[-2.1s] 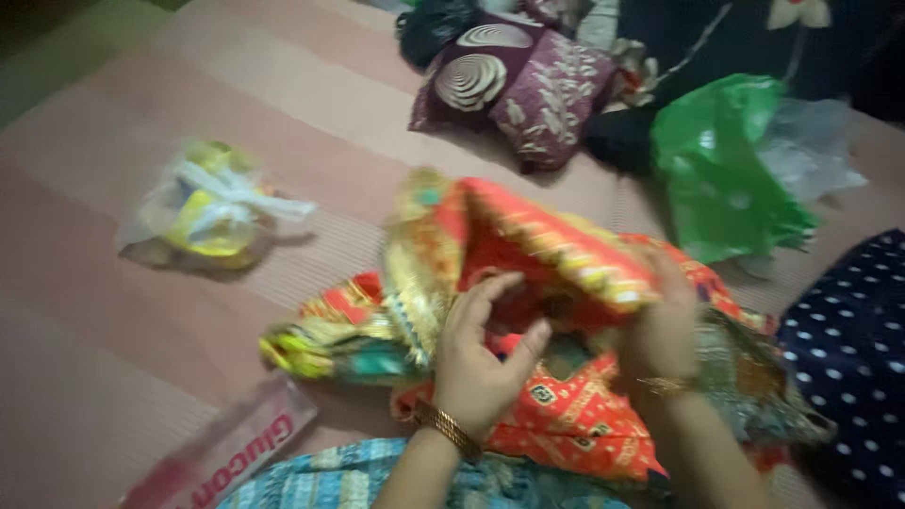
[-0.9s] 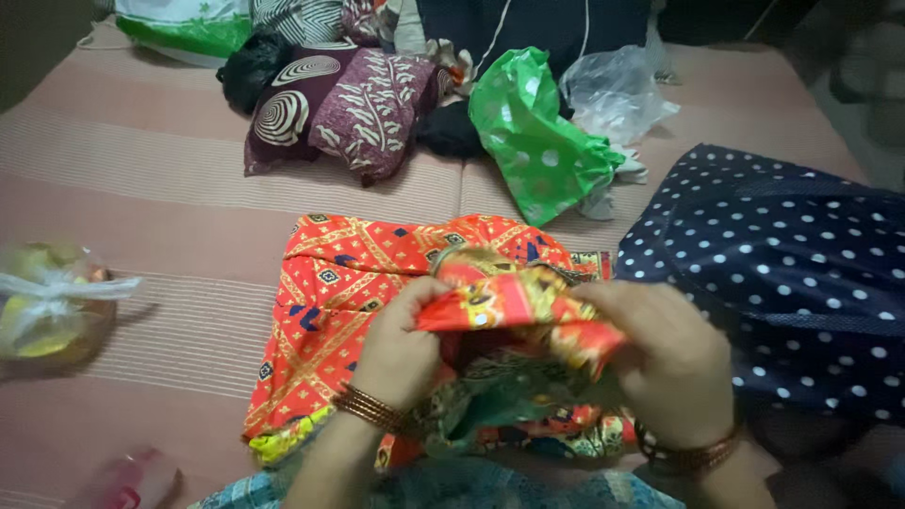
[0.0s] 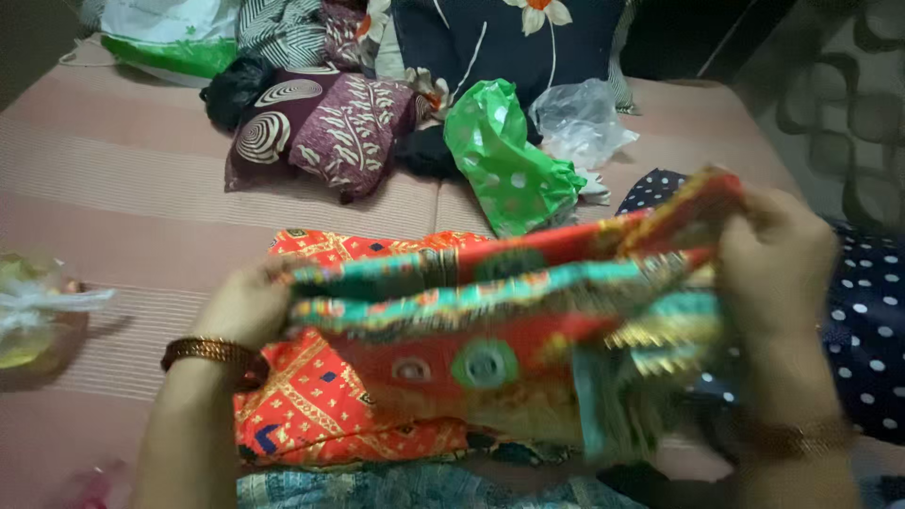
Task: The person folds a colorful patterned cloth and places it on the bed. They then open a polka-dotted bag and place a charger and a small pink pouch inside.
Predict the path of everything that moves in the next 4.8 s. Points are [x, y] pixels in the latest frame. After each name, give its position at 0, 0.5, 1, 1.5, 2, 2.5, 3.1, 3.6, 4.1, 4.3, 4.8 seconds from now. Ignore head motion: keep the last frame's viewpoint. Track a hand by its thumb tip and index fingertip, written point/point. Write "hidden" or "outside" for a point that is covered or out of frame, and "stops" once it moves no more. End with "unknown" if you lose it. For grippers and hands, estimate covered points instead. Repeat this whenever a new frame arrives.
red floral cloth with gold and teal border: [516, 332] [402, 251] [389, 294] [386, 299] [410, 290] [419, 290] [418, 293] [416, 293] [518, 289] [499, 295] [480, 376]
left hand: [293, 284]/[315, 273] [225, 291]/[210, 263] [494, 368]/[483, 328] [449, 287]/[460, 301] [508, 265]/[504, 266] [554, 339]/[552, 306] [547, 349]/[558, 334] [565, 354]/[573, 336] [318, 323]/[312, 300] [293, 336]/[288, 325] [287, 233]/[298, 233]
right hand: [768, 158]/[761, 123] [541, 362]/[511, 344] [511, 364]/[506, 345] [533, 366]/[533, 308] [605, 324]/[612, 296] [578, 347]/[581, 291] [593, 360]/[582, 336] [578, 335]/[582, 320] [723, 332]/[740, 315] [720, 328]/[738, 312] [695, 305]/[694, 283]

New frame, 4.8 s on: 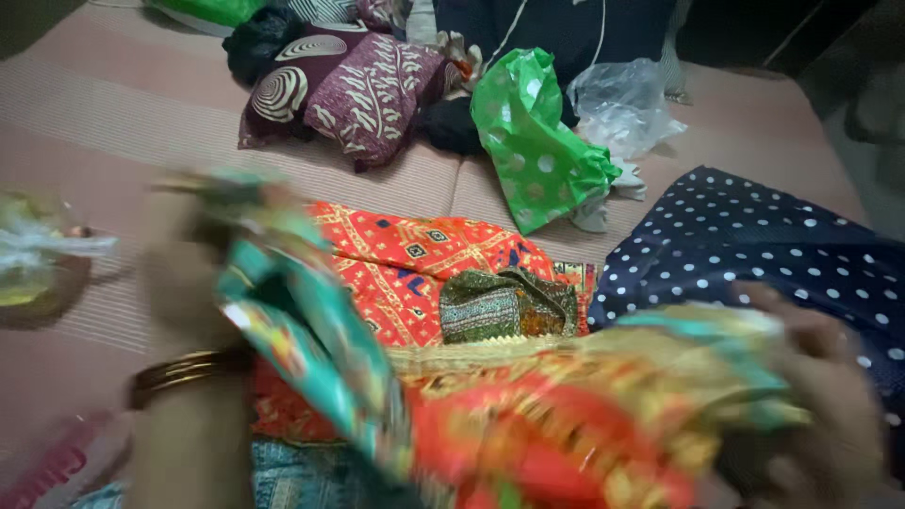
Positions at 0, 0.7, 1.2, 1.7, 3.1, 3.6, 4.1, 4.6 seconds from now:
red floral cloth with gold and teal border: [488, 403] [488, 293] [419, 359] [376, 238] [372, 345] [364, 338] [384, 328] [364, 301]
left hand: [285, 215]/[298, 215] [417, 358]/[430, 283] [241, 233]/[262, 182] [247, 299]/[254, 292] [270, 420]/[272, 412] [257, 389]/[298, 333] [281, 334]/[294, 317] [380, 324]/[390, 296]
right hand: [759, 350]/[759, 322] [594, 273]/[618, 201] [672, 232]/[661, 200] [521, 323]/[523, 305] [461, 435]/[418, 387] [448, 410]/[424, 363] [471, 306]/[469, 314] [444, 247]/[466, 222]

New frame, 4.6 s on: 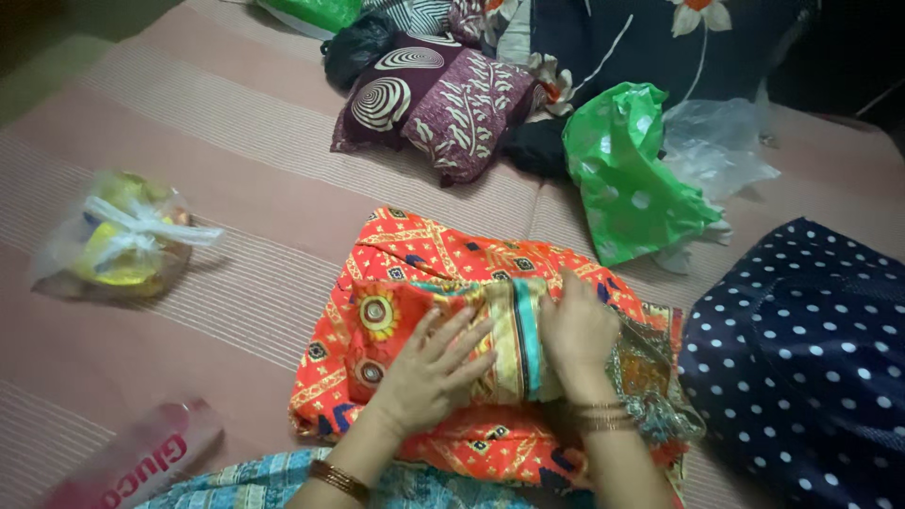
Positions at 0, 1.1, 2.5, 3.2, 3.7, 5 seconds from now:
red floral cloth with gold and teal border: [452, 339] [451, 349] [464, 351] [596, 364] [607, 372] hidden
folded orange sari with gold peacock border: [481, 346] [481, 346] [481, 346] [481, 346] [500, 367] [652, 421]
left hand: [470, 368]/[487, 341] [363, 353]/[349, 341] [397, 356]/[390, 354] [393, 359]/[362, 319] [377, 343]/[329, 331] [653, 407]/[642, 370]
right hand: [538, 290]/[563, 266] [528, 335]/[549, 310] [438, 417]/[448, 352] [635, 329]/[637, 311] [552, 390]/[567, 351] [703, 427]/[695, 420]

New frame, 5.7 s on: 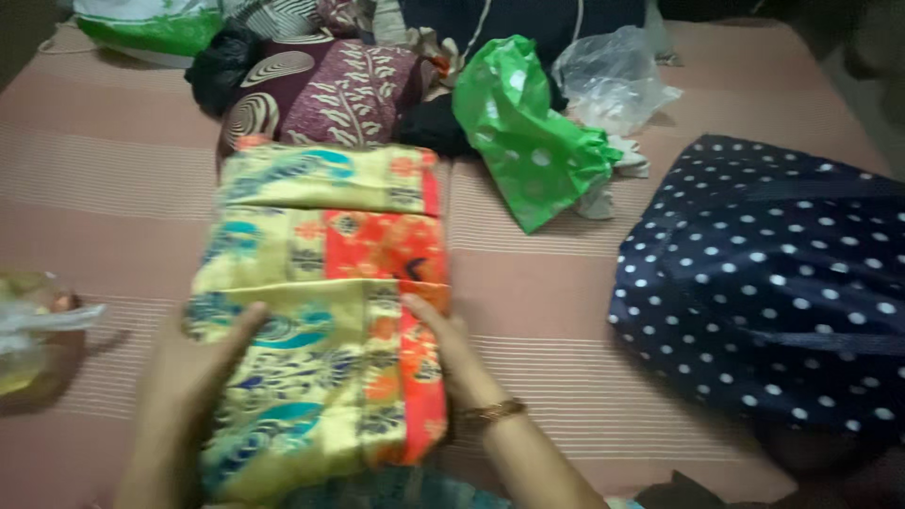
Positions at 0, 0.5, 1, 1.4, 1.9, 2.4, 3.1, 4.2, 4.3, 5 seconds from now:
folded orange sari with gold peacock border: [328, 311] [232, 341] [218, 350] stops
navy polka-dot bag: [764, 283] [764, 283] [764, 283] [697, 267] [482, 339] [535, 382] [523, 382] [530, 383] [531, 389] [530, 402]
left hand: [263, 315]/[220, 305] [298, 344]/[256, 298] [523, 367]/[516, 301] [594, 441]/[594, 350] [403, 411]/[319, 341] [337, 434]/[388, 363] [433, 369]/[457, 319] outside outside outside
right hand: [413, 306]/[400, 310] [340, 343]/[359, 328] [883, 316]/outside [786, 285]/[790, 303] [341, 290]/[369, 313] [621, 394]/[567, 318] [472, 466]/[431, 383] [510, 388]/[475, 351] [521, 368]/[490, 330] outside/[444, 474]

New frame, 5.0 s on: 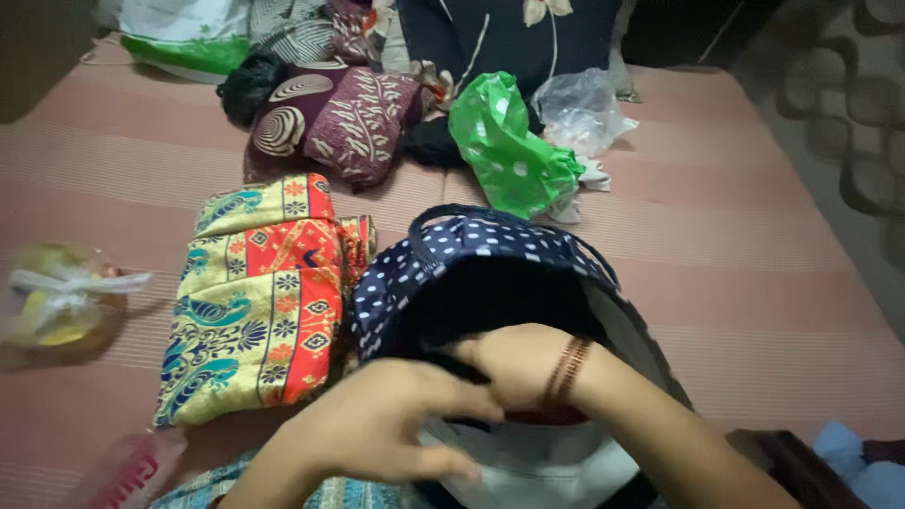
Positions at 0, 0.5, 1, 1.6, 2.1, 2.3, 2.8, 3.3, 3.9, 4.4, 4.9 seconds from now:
navy polka-dot bag: [516, 346] [522, 324] [522, 324] [522, 324] [522, 324] [522, 324] [512, 355] [522, 340] [552, 342] [504, 334] [457, 327]
folded dark jeans: [488, 311] [488, 311] [488, 311] [488, 311] [488, 311] [488, 311] [488, 311] [495, 313] [561, 296] [737, 343] [696, 318]
left hand: [463, 478]/[485, 420] [285, 293]/[279, 291] [355, 329]/[318, 277] [364, 336]/[321, 279] [350, 337]/[319, 278] [355, 324]/[326, 287] [417, 348]/[453, 316] [411, 333]/[440, 266] [420, 261]/[438, 211] [495, 235]/[515, 192] [417, 179]/[430, 143]
right hand: [470, 405]/[451, 362] [255, 262]/[298, 219] [323, 260]/[371, 232] [316, 252]/[372, 220] [298, 371]/[290, 329] [443, 439]/[427, 417] [505, 345]/[486, 298] [485, 353]/[453, 350] [548, 325]/[558, 288] [756, 364]/[772, 335] [655, 351]/[672, 310]

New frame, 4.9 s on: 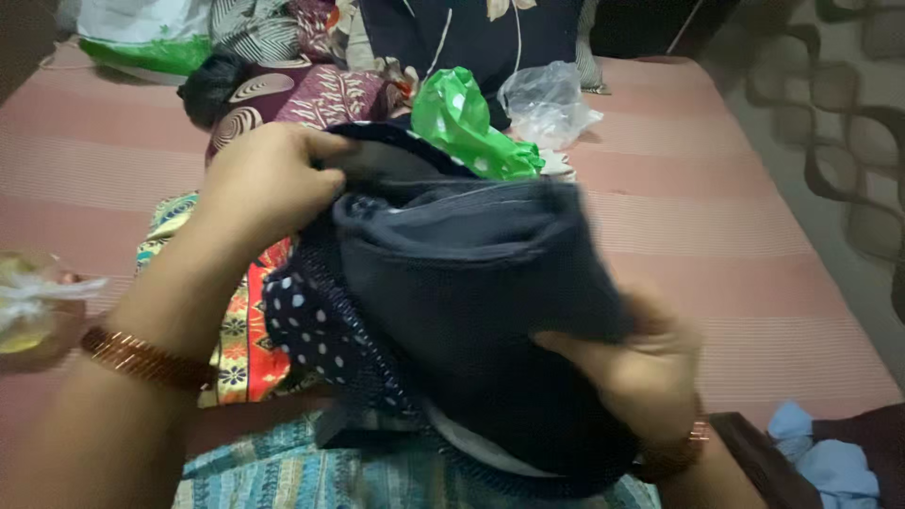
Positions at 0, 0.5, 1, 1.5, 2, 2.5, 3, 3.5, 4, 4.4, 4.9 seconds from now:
navy polka-dot bag: [396, 325] [412, 313] [496, 326] [498, 356] [491, 362] [496, 365] [502, 360] [500, 363] [530, 355] stops
folded dark jeans: [481, 311] [666, 213] [808, 157] [626, 302] stops
white charger with cable: hidden hidden [439, 312] [439, 312] [439, 312] [439, 312] [427, 314] [432, 309] [622, 315] [683, 247] [761, 184]
small pink pouch with orange drawstring: hidden hidden [405, 315] [405, 315] [405, 315] [410, 324] [416, 333] [423, 344] [568, 395] [571, 393] [567, 413]
left hand: [329, 183]/[345, 148] [355, 200]/[388, 179] [352, 225]/[397, 198] [387, 255]/[419, 218] [398, 276]/[413, 254] [389, 286]/[422, 261] [398, 284]/[426, 262] [396, 274]/[419, 258] [586, 415]/[546, 258] [532, 353]/[551, 314] [580, 353]/[582, 283]
right hand: [547, 342]/[562, 303] [646, 202]/[656, 207] [560, 204]/[560, 201] [670, 292]/[667, 280] [486, 315]/[479, 303] [428, 323]/[444, 303] [417, 322]/[416, 296] [430, 337]/[418, 300] [619, 339]/[591, 284] [695, 252]/[676, 211] [802, 205]/[783, 133]

